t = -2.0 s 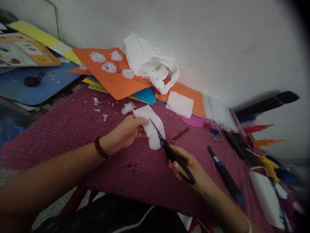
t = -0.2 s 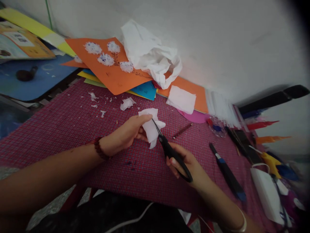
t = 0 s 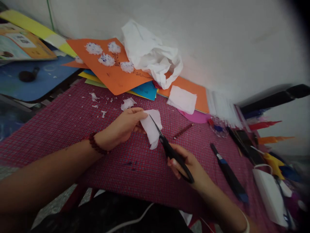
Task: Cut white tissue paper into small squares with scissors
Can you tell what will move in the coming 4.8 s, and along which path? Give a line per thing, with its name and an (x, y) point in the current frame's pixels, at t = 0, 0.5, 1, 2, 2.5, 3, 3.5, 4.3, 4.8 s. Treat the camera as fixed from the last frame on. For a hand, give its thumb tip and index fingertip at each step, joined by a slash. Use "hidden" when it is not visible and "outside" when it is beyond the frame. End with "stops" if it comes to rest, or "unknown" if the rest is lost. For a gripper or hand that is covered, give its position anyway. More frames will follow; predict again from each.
black-handled scissors: (169, 150) (173, 150) (170, 147) (203, 164) (206, 163) (206, 163) (206, 163) (199, 162) (198, 174)
white tissue paper piece: (152, 128) (155, 133) (154, 134) (151, 115) (151, 124) (145, 116) (155, 121) (143, 115) (146, 117)
left hand: (150, 115)/(148, 117) (154, 123)/(151, 127) (153, 124)/(150, 128) (148, 109)/(149, 106) (149, 114)/(150, 110) (146, 117)/(152, 100) (156, 110)/(158, 114) (151, 118)/(147, 116) (155, 122)/(152, 115)
right hand: (168, 159)/(162, 145) (176, 161)/(165, 152) (172, 157)/(163, 145) (205, 178)/(203, 160) unknown

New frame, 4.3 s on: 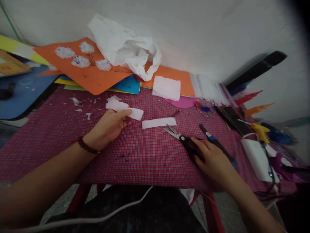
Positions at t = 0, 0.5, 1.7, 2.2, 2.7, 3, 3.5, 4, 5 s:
black-handled scissors: (188, 143) (178, 150) (161, 152) (164, 149) (163, 151) (162, 150) (162, 151) (166, 153) (164, 154)
white tissue paper piece: (126, 109) (128, 110) (135, 121) (139, 122) (137, 122) (141, 127) (139, 126) (136, 122) (135, 119)
left hand: (134, 111)/(130, 110) (137, 113)/(133, 107) (146, 135)/(151, 116) (147, 133)/(149, 113) (147, 135)/(150, 111) (149, 141)/(153, 118) (149, 141)/(154, 120) (141, 118)/(140, 120) (142, 119)/(141, 119)
right hand: (195, 153)/(190, 139) (182, 169)/(172, 147) (180, 162)/(156, 156) (177, 160)/(158, 155) (179, 162)/(157, 160) (179, 161)/(156, 159) (179, 164)/(158, 161) (181, 165)/(157, 158) (180, 167)/(158, 162)

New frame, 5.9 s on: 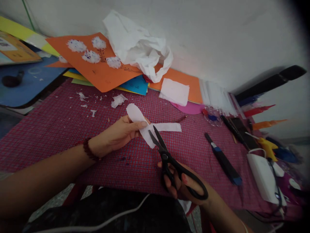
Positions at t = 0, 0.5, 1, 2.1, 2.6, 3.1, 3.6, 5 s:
white tissue paper piece: (142, 124) (142, 125) (146, 133) (145, 125) (145, 126) (148, 130) (148, 133) (152, 134)
left hand: (149, 124)/(148, 125) (149, 137)/(154, 126) (152, 146)/(158, 138) (149, 123)/(146, 127) (149, 124)/(147, 127) (152, 132)/(149, 137) (153, 135)/(150, 140) (155, 148)/(162, 142)
right hand: (183, 177)/(160, 168) (182, 175)/(159, 167) (182, 173)/(158, 164) (186, 177)/(162, 168) (186, 177)/(163, 168) (185, 176)/(162, 167) (181, 172)/(161, 166) (188, 179)/(155, 162)

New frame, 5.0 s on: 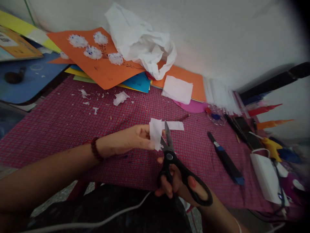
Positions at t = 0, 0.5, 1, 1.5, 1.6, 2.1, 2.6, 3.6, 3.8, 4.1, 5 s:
black-handled scissors: (173, 164) (172, 161) (173, 159) (182, 156) (187, 156) (190, 162) (190, 164) (185, 152) (160, 135) (145, 122) (149, 118)
white tissue paper piece: (155, 133) (156, 135) (155, 134) (155, 135) (156, 133) (133, 120) (152, 134) (126, 108) (119, 102) (117, 102) (115, 104)
left hand: (159, 147)/(166, 140) (156, 134)/(152, 134) (154, 128)/(154, 127) (156, 139)/(160, 136) (155, 134)/(157, 133) (145, 108)/(142, 112) (157, 129)/(156, 128) (127, 114)/(127, 109) (121, 108)/(116, 107) (121, 105)/(118, 105) (116, 103)/(112, 102)
right hand: (192, 179)/(157, 161) (190, 175)/(157, 158) (189, 172)/(157, 160) (195, 167)/(167, 157) (198, 169)/(173, 156) (199, 171)/(193, 155) (161, 129)/(164, 131) (181, 161)/(172, 141) (161, 146)/(150, 136) (143, 131)/(140, 131) (153, 127)/(149, 134)

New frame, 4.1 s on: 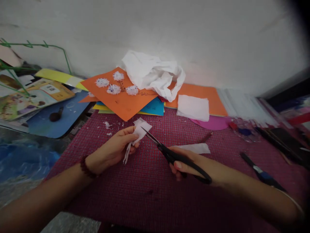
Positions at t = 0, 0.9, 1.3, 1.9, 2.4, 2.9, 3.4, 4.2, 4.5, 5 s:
black-handled scissors: (170, 155) (173, 148) (165, 153) (165, 151) (162, 152) (163, 148) (166, 151) (159, 147) (164, 148) (162, 153)
white tissue paper piece: (139, 133) (136, 135) (135, 139) (133, 136) (136, 139) (135, 138) (137, 133) (139, 136) (135, 130) (138, 136)
left hand: (143, 136)/(140, 135) (138, 134)/(133, 133) (139, 136)/(136, 136) (134, 132)/(131, 131) (137, 138)/(135, 138) (138, 138)/(138, 139) (139, 135)/(137, 136) (141, 139)/(139, 139) (137, 134)/(133, 135) (140, 139)/(136, 140)
right hand: (172, 169)/(164, 163) (181, 161)/(175, 165) (173, 167)/(169, 167) (174, 158)/(166, 163) (170, 165)/(166, 167) (165, 154)/(168, 159) (175, 165)/(170, 165) (162, 155)/(164, 158) (173, 161)/(167, 160) (161, 167)/(163, 161)

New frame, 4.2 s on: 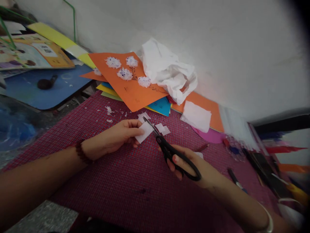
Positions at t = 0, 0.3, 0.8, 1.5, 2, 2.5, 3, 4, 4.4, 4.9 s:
black-handled scissors: (166, 148) (170, 149) (167, 154) (176, 188) (180, 197) stops
white tissue paper piece: (144, 131) (142, 123) (143, 130) (138, 125) (162, 139) (163, 133) (149, 124) (152, 129) (155, 135) (146, 124)
left hand: (146, 134)/(143, 134) (143, 128)/(138, 128) (144, 134)/(140, 134) (138, 124)/(138, 124) (160, 142)/(156, 135) (161, 135)/(159, 127) (149, 118)/(149, 121) (149, 134)/(148, 136) (153, 140)/(151, 142) (140, 128)/(140, 131)
right hand: (170, 157)/(166, 160) (180, 165)/(168, 161) (166, 169)/(163, 161) (187, 204)/(174, 175) (189, 172)/(183, 165) (164, 137)/(166, 141) (157, 122)/(159, 130) (157, 139)/(157, 141) (154, 140)/(158, 142) (172, 124)/(175, 129)

